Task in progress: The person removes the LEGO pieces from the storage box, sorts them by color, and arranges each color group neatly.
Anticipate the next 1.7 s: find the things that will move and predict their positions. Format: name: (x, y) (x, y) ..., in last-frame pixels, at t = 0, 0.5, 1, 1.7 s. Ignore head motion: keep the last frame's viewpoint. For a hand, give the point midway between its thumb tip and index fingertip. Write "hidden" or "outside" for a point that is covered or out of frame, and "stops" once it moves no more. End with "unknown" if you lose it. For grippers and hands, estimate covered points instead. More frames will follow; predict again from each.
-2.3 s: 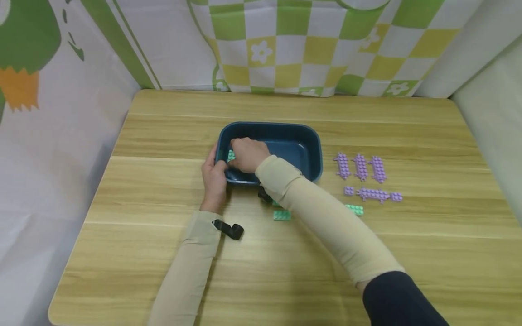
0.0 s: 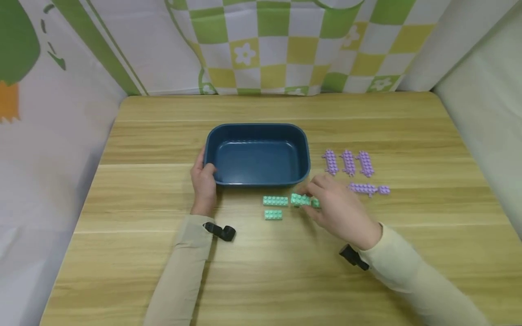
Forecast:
mint green LEGO brick: (301, 200) (299, 213) stops
right hand: (304, 202) (303, 213) stops

